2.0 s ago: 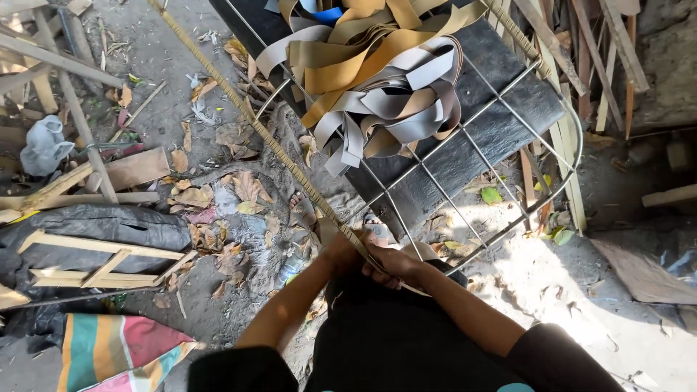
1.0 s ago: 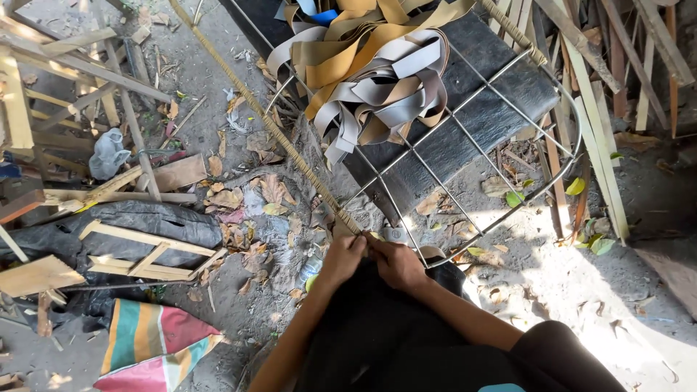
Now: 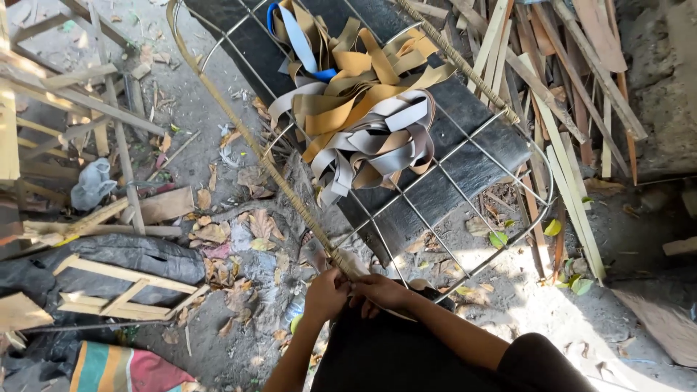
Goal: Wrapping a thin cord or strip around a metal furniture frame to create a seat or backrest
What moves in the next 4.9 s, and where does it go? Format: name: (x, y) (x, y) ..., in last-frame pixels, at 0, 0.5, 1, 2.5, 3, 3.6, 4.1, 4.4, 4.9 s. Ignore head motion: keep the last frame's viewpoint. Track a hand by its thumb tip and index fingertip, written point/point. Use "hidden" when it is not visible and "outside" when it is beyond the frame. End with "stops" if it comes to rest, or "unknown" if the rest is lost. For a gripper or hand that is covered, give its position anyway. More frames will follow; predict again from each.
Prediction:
tan wrapping strip: hidden hidden hidden (426, 48) (306, 305) (343, 290) (351, 296) (343, 294) (366, 268)
left hand: (350, 285)/(347, 287) (351, 285)/(353, 279) (346, 266)/(340, 280) (415, 60)/(422, 41) (302, 294)/(298, 274) (348, 302)/(353, 291) (353, 298)/(359, 295) (329, 293)/(316, 311) (353, 272)/(353, 265)
right hand: (350, 287)/(348, 289) (357, 290)/(366, 288) (353, 289)/(354, 296) (356, 288)/(357, 292) (356, 286)/(361, 284) (363, 288)/(359, 298) (359, 282)/(359, 297) (361, 286)/(361, 296) (364, 286)/(362, 284)

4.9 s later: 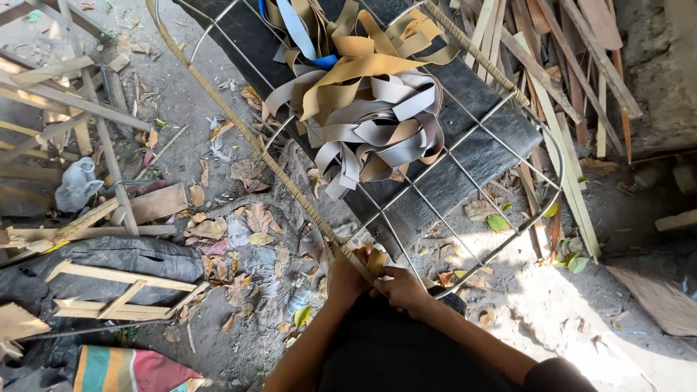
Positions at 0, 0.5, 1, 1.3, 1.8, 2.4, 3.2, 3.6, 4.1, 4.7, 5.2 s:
tan wrapping strip: (375, 261) (372, 260) (371, 278) (368, 294) (370, 262) stops
left hand: (363, 267)/(361, 259) (361, 250)/(358, 264) (378, 273)/(376, 296) (349, 315)/(353, 347) (372, 243)/(375, 247) (327, 284)/(320, 284) (341, 273)/(338, 278) (339, 276)/(333, 282) (334, 283)/(332, 264) (359, 288)/(349, 285) (349, 282)/(351, 273)

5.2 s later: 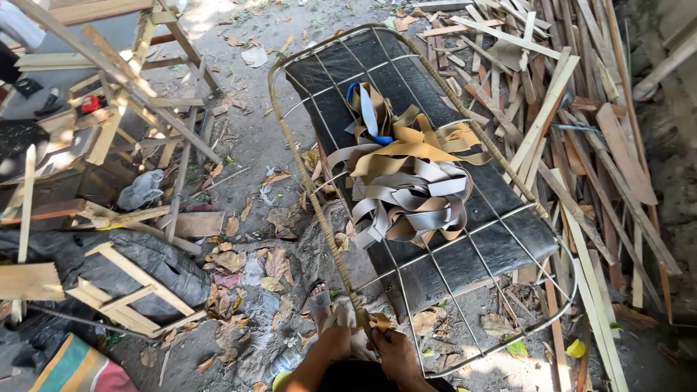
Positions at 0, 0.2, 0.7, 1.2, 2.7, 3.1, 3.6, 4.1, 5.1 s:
metal wire furniture frame: (405, 169) (405, 169) (405, 169) (407, 174) (395, 179) (390, 174) (400, 170) (400, 177) (401, 176)
tan wrapping strip: (377, 321) (376, 320) (375, 321) (381, 325) (367, 370) (378, 359) (378, 345) (363, 372) (355, 361)
left hand: (349, 344)/(352, 336) (347, 343)/(351, 335) (355, 336)/(348, 331) (358, 310)/(364, 333) (374, 357)/(377, 356) (374, 348)/(376, 349) (376, 344)/(376, 343) (367, 361)/(356, 381) (337, 368)/outside
right hand: (374, 329)/(368, 347) (374, 330)/(368, 347) (374, 331)/(370, 336) (373, 333)/(378, 335) outside outside (382, 360)/(378, 332) (372, 356)/(373, 340) (377, 360)/(378, 338)

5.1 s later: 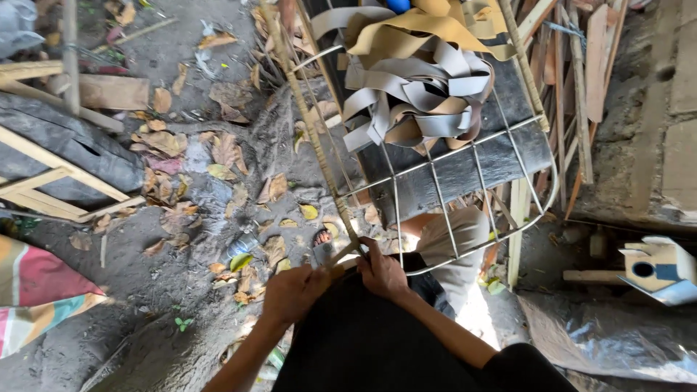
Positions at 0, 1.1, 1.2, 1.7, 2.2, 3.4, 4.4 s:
tan wrapping strip: (341, 261) (365, 254) (387, 260) (354, 264) (382, 247) (374, 272) (365, 264)
left hand: (326, 270)/(315, 290) (350, 240)/(349, 263) (363, 234)/(376, 262) (343, 275)/(347, 297) (381, 245)/(383, 243) (376, 252)/(376, 256) (355, 276)/(352, 293)
right hand: (361, 259)/(361, 239) (398, 264)/(398, 246) (381, 292)/(391, 285) (380, 260)/(381, 234) (396, 256)/(379, 231) (394, 258)/(414, 241) (393, 270)/(400, 259)

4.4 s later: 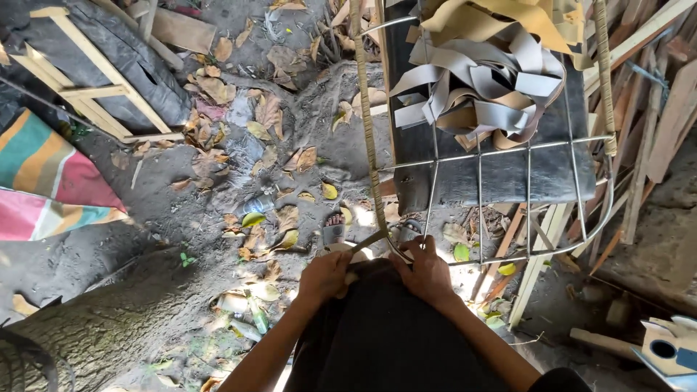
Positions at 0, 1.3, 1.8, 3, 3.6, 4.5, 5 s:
metal wire furniture frame: (479, 57) (475, 51) (482, 51) (484, 39) (487, 48) (476, 55) (478, 51)
tan wrapping strip: (365, 244) (389, 238) (379, 248) (391, 229) (401, 241) (385, 242) (395, 230)
left hand: (353, 252)/(345, 269) (378, 249)/(380, 255) (379, 254)/(376, 273) (368, 217)/(359, 216) (420, 234)/(408, 252) (377, 229)/(383, 224) (398, 238)/(391, 223)
right hand: (391, 257)/(401, 248) (412, 247)/(426, 235) (394, 242)/(387, 240) (393, 247)/(388, 241) (401, 248)/(397, 244) (402, 256)/(387, 244) (400, 256)/(391, 245)

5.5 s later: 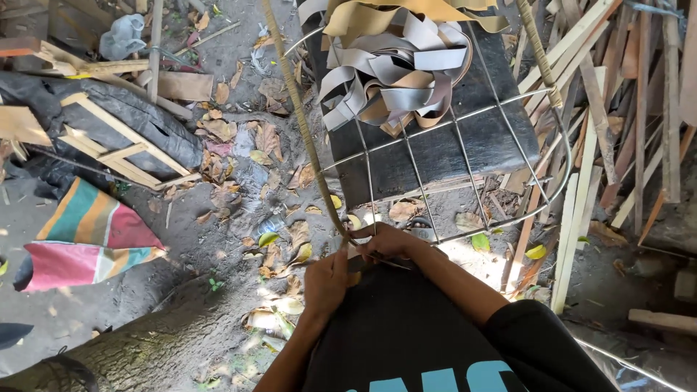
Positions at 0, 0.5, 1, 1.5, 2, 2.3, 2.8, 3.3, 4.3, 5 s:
tan wrapping strip: (353, 242) (350, 239) (353, 226) (363, 226) (359, 230) (353, 229) (345, 251) (357, 240) (360, 246) (340, 255)
left hand: (349, 250)/(347, 276) (359, 236)/(357, 241) (334, 220)/(331, 218) (358, 223)/(351, 236) (352, 231)/(345, 222) (357, 232)/(354, 227) (342, 262)/(348, 286) (359, 235)/(361, 242) (361, 240)/(360, 253) (340, 265)/(338, 288)
right hand: (357, 252)/(350, 238) (353, 243)/(357, 251) (359, 246)/(352, 239) (363, 246)/(357, 244) (358, 246)/(355, 245) (355, 248)/(355, 249) (355, 252)/(350, 242) (368, 237)/(364, 226) (354, 257)/(371, 250) (350, 251)/(356, 255)

